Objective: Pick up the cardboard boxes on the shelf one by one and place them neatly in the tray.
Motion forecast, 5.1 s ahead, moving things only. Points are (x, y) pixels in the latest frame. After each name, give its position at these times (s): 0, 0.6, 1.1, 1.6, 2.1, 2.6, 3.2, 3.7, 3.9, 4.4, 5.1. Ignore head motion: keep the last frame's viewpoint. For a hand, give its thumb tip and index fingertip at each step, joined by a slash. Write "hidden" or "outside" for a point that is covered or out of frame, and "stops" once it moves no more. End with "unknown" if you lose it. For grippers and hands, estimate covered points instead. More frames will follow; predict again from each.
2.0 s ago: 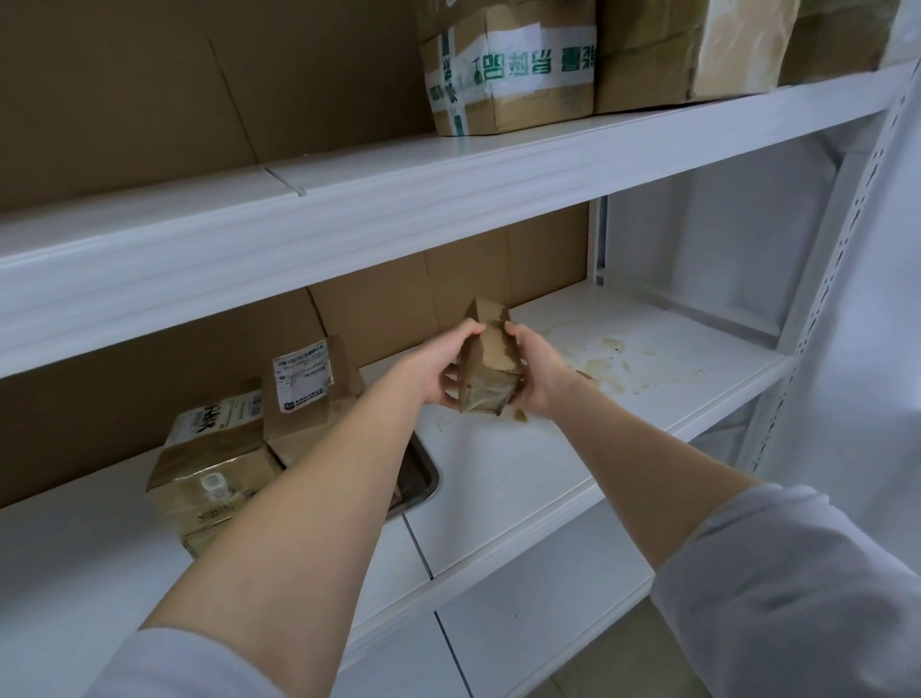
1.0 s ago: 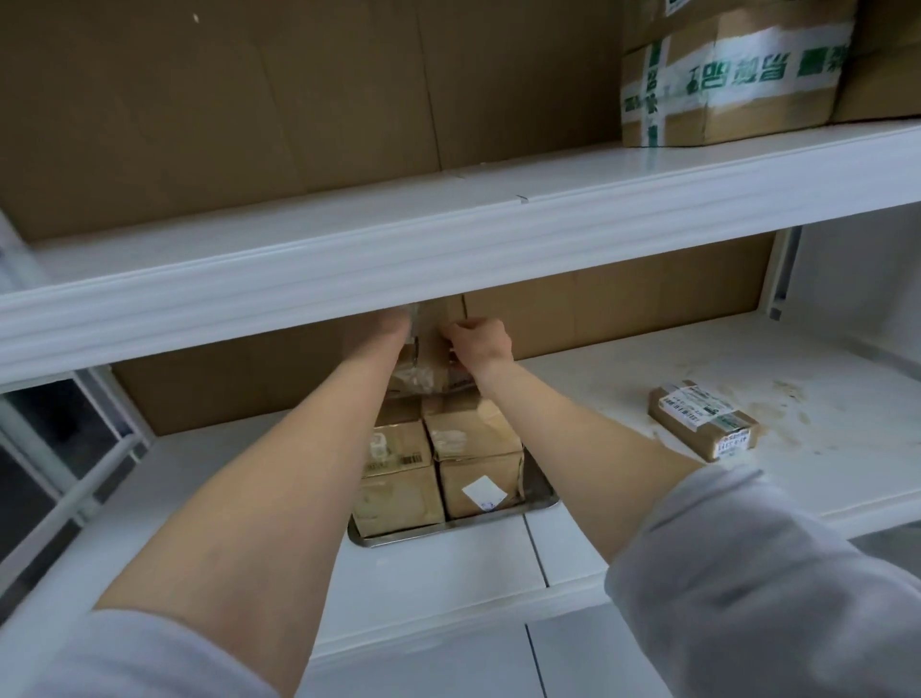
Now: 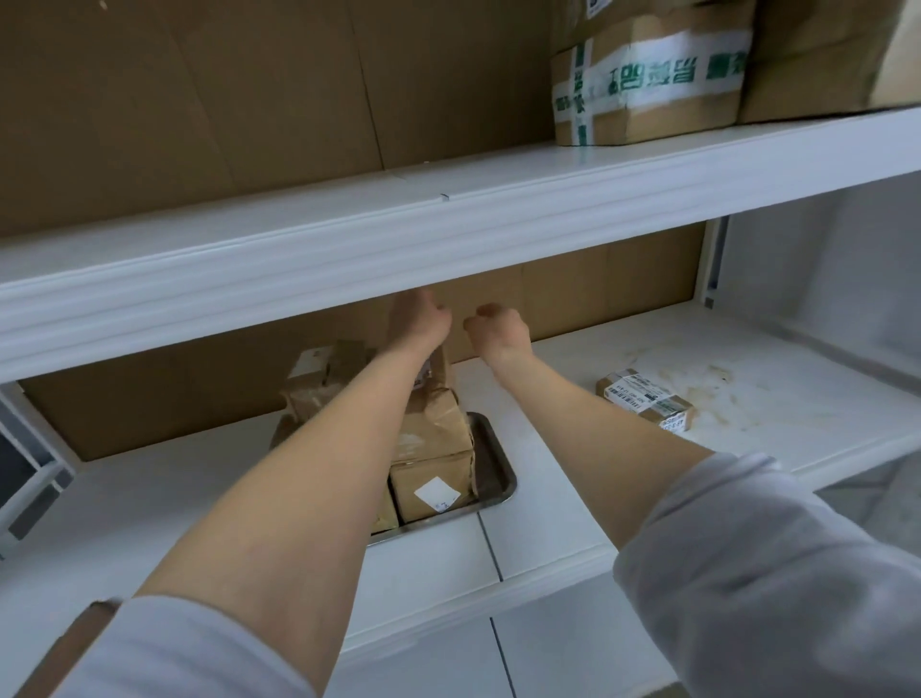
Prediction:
small cardboard box with white numbered label: (645, 402) (645, 402) (643, 390) (690, 384) (695, 353) (706, 352) (692, 355) (699, 345) (692, 350) (683, 367) (697, 376)
left hand: (440, 305)/(431, 297) (603, 342)/(587, 359) (616, 391)/(621, 392) (634, 386)/(629, 383) (664, 342)/(642, 359) (681, 346)/(683, 352) (703, 359)/(667, 325) (710, 384)/(660, 303) (711, 383)/(652, 304) (644, 335)/(654, 332) (669, 360)/(636, 350)
right hand: (471, 322)/(474, 309) (646, 374)/(685, 363) (619, 406)/(656, 387) (669, 401)/(713, 389) (708, 361)/(677, 377) (729, 373)/(710, 369) (709, 389)/(699, 354) (705, 388)/(699, 356) (716, 374)/(701, 360) (722, 356)/(700, 367) (705, 356)/(687, 384)

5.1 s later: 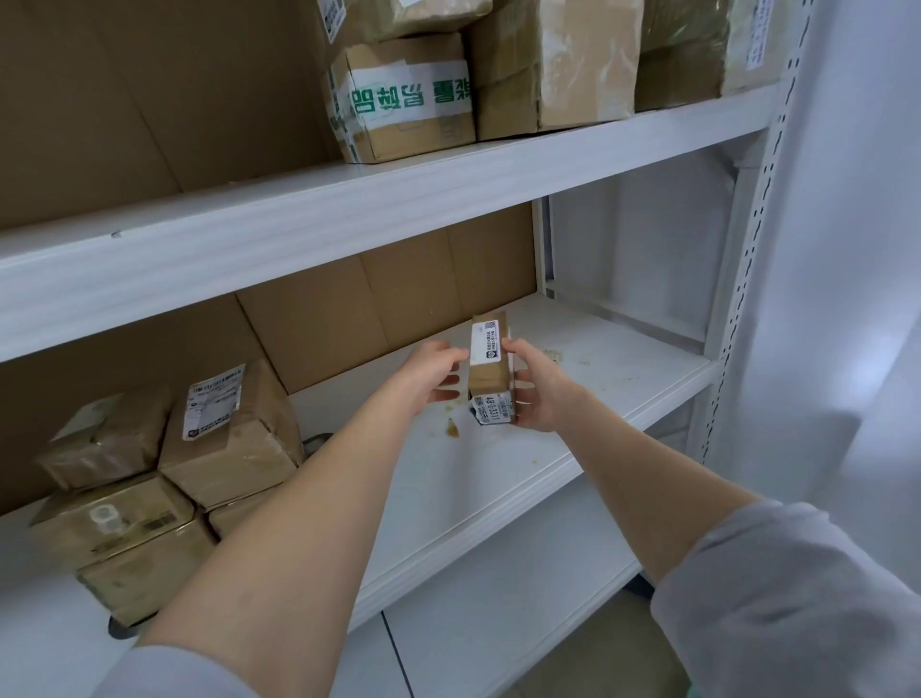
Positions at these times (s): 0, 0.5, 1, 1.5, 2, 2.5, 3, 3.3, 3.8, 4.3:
small cardboard box with white numbered label: (491, 367) (441, 359) (288, 343) (210, 399) (224, 403) (201, 395) stops
left hand: (471, 355)/(452, 349) (447, 347)/(433, 364) (322, 334)/(291, 320) (182, 334)/(209, 357) (222, 331)/(230, 362) (348, 342)/(355, 352) (406, 349)/(407, 383) (399, 420)/(407, 411) unknown
right hand: (494, 347)/(492, 374) (465, 340)/(450, 364) (290, 324)/(310, 343) (215, 365)/(225, 381) (264, 361)/(269, 379) (388, 360)/(388, 363) (444, 390)/(456, 376) (433, 418)/(425, 425) unknown

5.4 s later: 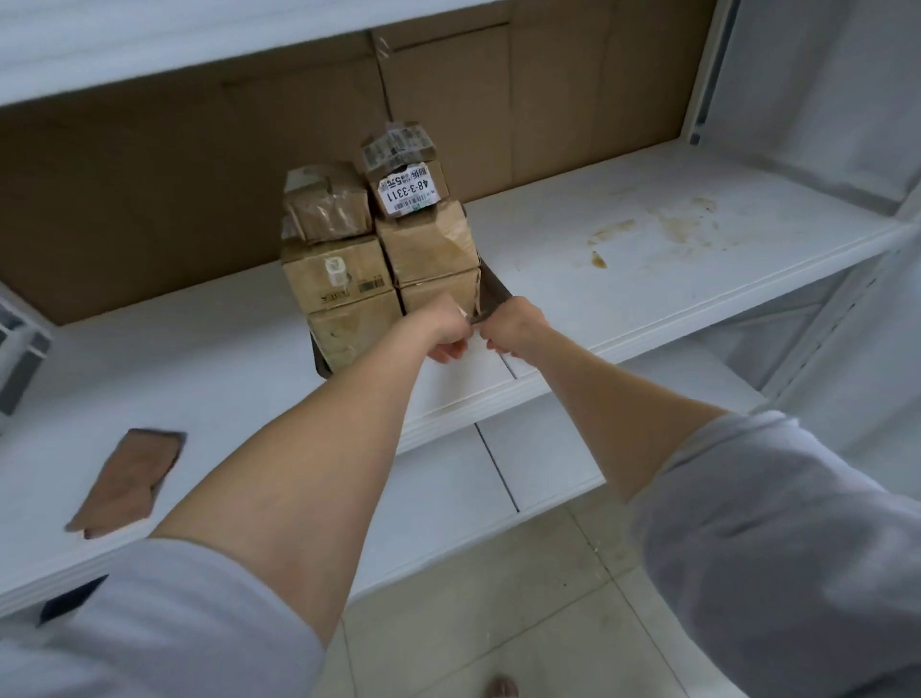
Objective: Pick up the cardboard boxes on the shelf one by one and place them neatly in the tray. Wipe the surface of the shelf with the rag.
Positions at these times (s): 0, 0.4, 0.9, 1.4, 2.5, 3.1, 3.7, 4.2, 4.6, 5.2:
brown rag: (128, 481) (128, 481) (128, 481) (220, 462) (635, 313) (693, 250) (670, 227) (617, 224) (541, 283) (569, 252)
left hand: (465, 334)/(468, 340) (386, 374)/(395, 375) (198, 435)/(186, 429) (194, 468)/(201, 464) (649, 277)/(656, 283) (698, 214)/(692, 237) (682, 200)/(650, 210) (620, 188)/(603, 202) (529, 236)/(504, 233) (520, 255)/(508, 263)
right hand: (482, 327)/(486, 338) (406, 367)/(407, 376) (264, 421)/(270, 423) (273, 417)/(276, 420) (646, 270)/(648, 298) (720, 225)/(706, 228) (706, 197)/(706, 200) (671, 174)/(671, 176) (589, 224)/(577, 220) (573, 261)/(566, 247)

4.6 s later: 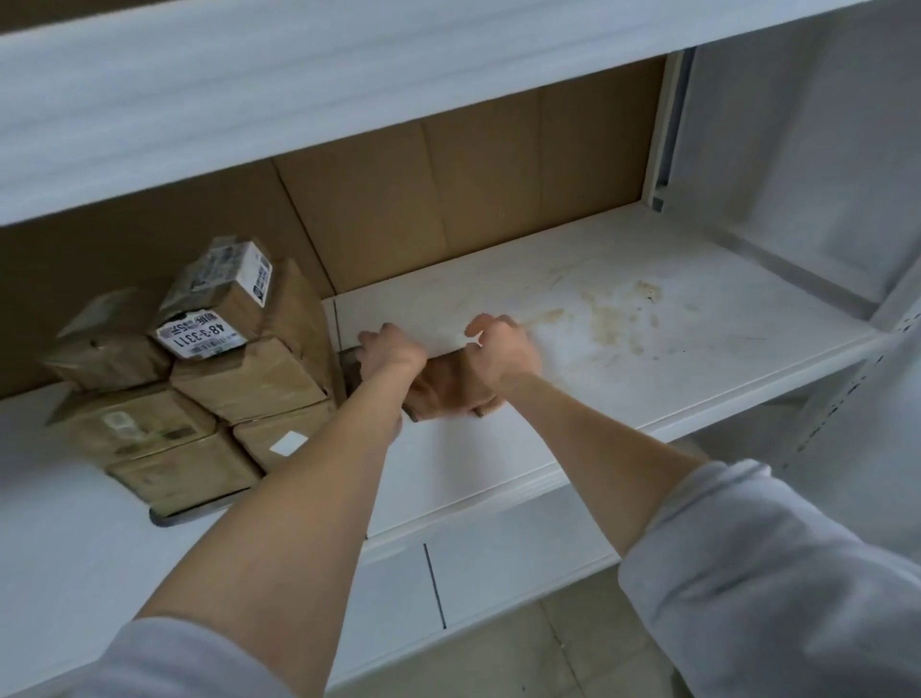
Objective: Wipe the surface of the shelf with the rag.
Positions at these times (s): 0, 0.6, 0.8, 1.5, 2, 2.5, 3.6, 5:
brown rag: (449, 384) (489, 336) (490, 332) (389, 360) (457, 351) (419, 404) (654, 362) (780, 314)
metal tray: (266, 439) (266, 439) (263, 438) (223, 460) (203, 462) (215, 447) stops
left hand: (413, 346)/(391, 338) (411, 362)/(404, 366) (401, 362)/(398, 370) (344, 398)/(343, 392) (326, 405)/(327, 400) (392, 357)/(379, 342) (510, 348)/(511, 342) (688, 334)/(694, 320)
right hand: (477, 337)/(469, 329) (480, 364)/(480, 342) (468, 354)/(477, 335) (383, 383)/(390, 395) (462, 373)/(462, 344) (405, 427)/(406, 419) (622, 381)/(633, 352) (745, 329)/(752, 315)

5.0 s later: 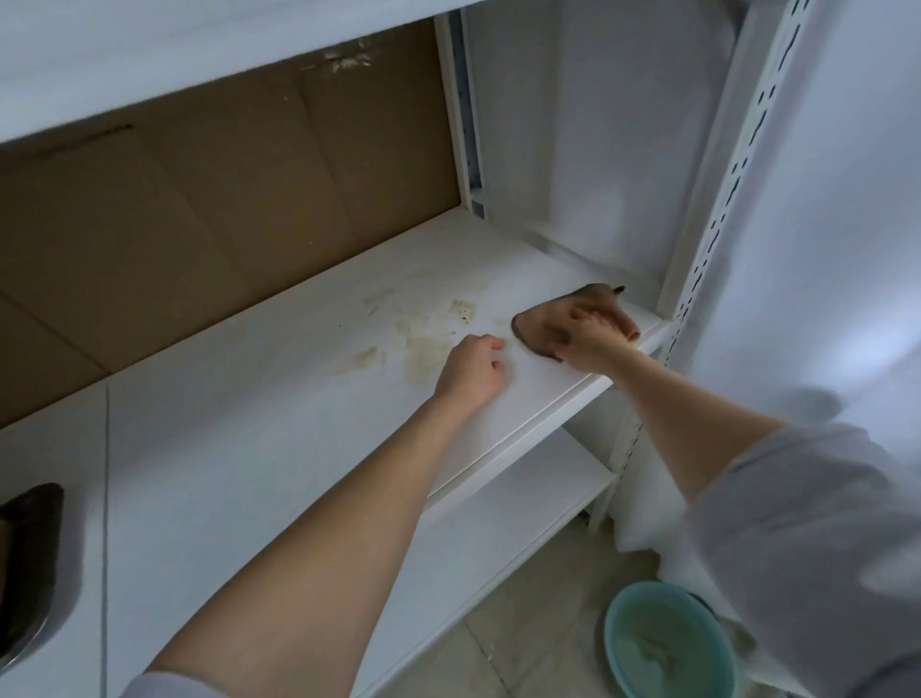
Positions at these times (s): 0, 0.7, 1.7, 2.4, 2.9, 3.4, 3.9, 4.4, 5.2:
brown rag: (573, 322) (463, 369) (157, 460) (281, 501) (544, 367) (513, 348) (586, 297) (564, 355) (427, 433)
left hand: (488, 362)/(497, 342) (400, 351)/(410, 337) (87, 494)/(93, 474) (260, 423)/(274, 412) (414, 399)/(424, 416) (484, 342)/(491, 337) (507, 319)/(514, 305) (495, 346)/(494, 327) (353, 438)/(374, 433)
right hand: (550, 339)/(560, 319) (450, 405)/(449, 381) (97, 538)/(123, 475) (260, 541)/(280, 515) (525, 384)/(542, 356) (476, 382)/(481, 341) (562, 313)/(572, 293) (542, 384)/(541, 367) (396, 462)/(405, 426)

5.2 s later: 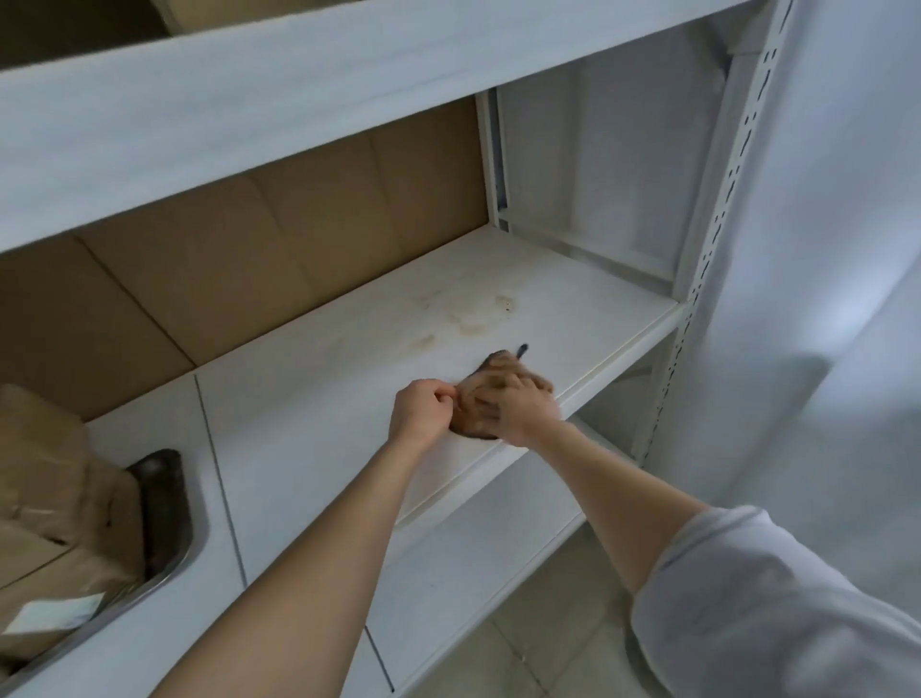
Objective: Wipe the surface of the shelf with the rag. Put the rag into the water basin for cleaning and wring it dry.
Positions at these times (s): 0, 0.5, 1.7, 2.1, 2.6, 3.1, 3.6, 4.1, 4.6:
brown rag: (494, 394) (441, 403) (456, 341) (370, 382) (512, 360) (652, 406) (731, 503) (745, 566) (708, 615)
left hand: (438, 394)/(451, 393) (437, 403)/(446, 382) (451, 353)/(453, 344) (364, 383)/(346, 371) (515, 362)/(516, 361) (673, 408)/(678, 400) (721, 483)/(687, 484) (720, 537)/(715, 531) (707, 601)/(707, 585)
right hand: (471, 417)/(472, 391) (448, 392)/(447, 403) (470, 314)/(468, 310) (456, 331)/(445, 323) (586, 356)/(568, 343) (682, 370)/(662, 400) (754, 497)/(738, 474) (777, 554)/(769, 561) (715, 604)/(714, 601)

